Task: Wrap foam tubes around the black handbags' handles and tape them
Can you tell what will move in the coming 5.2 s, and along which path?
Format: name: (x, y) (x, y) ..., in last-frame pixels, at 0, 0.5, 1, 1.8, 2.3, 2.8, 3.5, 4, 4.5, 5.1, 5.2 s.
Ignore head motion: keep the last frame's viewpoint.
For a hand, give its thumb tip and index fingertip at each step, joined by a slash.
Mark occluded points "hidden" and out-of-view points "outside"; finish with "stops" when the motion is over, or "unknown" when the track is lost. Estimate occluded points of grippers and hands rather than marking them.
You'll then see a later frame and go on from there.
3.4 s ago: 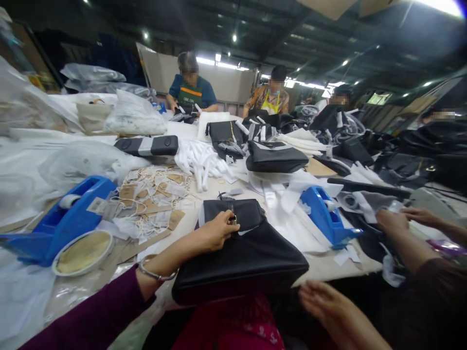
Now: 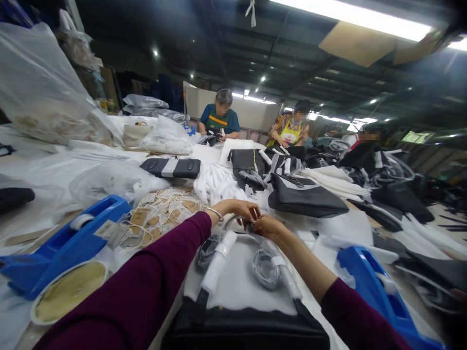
brown hang tag with white string: hidden hidden hidden hidden hidden hidden hidden hidden (181, 187) (240, 205) (246, 204)
left hand: (250, 224)/(260, 220) (250, 226)/(254, 223) (249, 223)/(252, 220) (181, 202)/(185, 202) (207, 212)/(213, 212) (247, 221)/(248, 221) (174, 207)/(175, 207) (169, 204)/(169, 203) (193, 160)/(191, 157) (242, 152)/(238, 146) (244, 152)/(240, 146)

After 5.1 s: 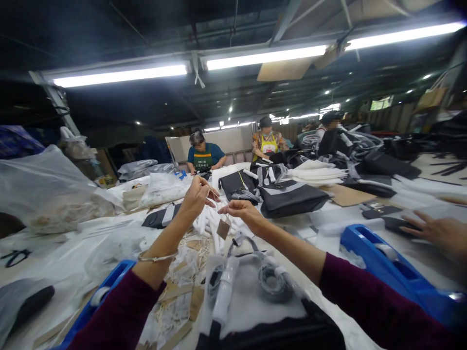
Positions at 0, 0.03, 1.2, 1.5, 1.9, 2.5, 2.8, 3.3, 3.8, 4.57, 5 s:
black handbag with foam-wrapped handles: (261, 313) (261, 313) (264, 331) (264, 334) (265, 329) (263, 319) (262, 318) (263, 320) (258, 321) (261, 333) (262, 332)
brown hang tag with white string: (223, 229) (227, 227) (268, 248) (276, 252) (279, 249) (263, 235) (255, 225) (252, 224) (256, 225) (262, 225) (267, 236)
left hand: (211, 189)/(207, 185) (212, 188)/(208, 185) (248, 242)/(248, 241) (248, 250)/(252, 249) (251, 249)/(252, 253) (250, 235)/(250, 238) (249, 230)/(246, 233) (243, 228)/(240, 230) (244, 229)/(245, 224) (253, 244)/(257, 242) (240, 242)/(244, 235)
right hand: (225, 212)/(223, 214) (227, 210)/(225, 213) (259, 223)/(261, 224) (255, 247)/(256, 246) (256, 246)/(255, 245) (257, 230)/(257, 231) (262, 232)/(255, 224) (252, 228)/(253, 233) (247, 237)/(250, 237) (266, 225)/(267, 231) unknown

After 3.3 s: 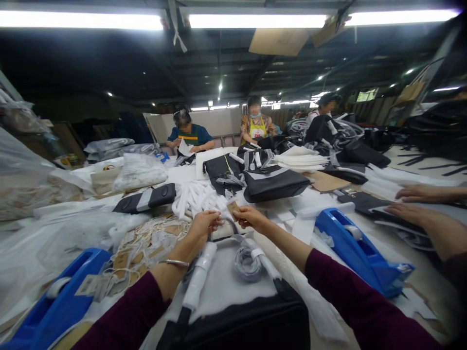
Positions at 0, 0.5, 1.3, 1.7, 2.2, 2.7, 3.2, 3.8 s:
black handbag with foam-wrapped handles: (235, 301) (230, 302) (233, 311) (235, 310) (232, 324) (237, 327) (226, 329) (227, 331)
brown hang tag with white string: (233, 209) (237, 209) (243, 210) (248, 219) (254, 229) stops
left hand: (222, 213)/(219, 215) (224, 214)/(225, 209) (232, 229)/(236, 227) (219, 227)/(224, 220) (225, 343)/(234, 307) outside/(186, 308) outside/(173, 321) outside/(175, 332)
right hand: (232, 213)/(233, 218) (227, 222)/(229, 222) (245, 210)/(246, 216) unknown

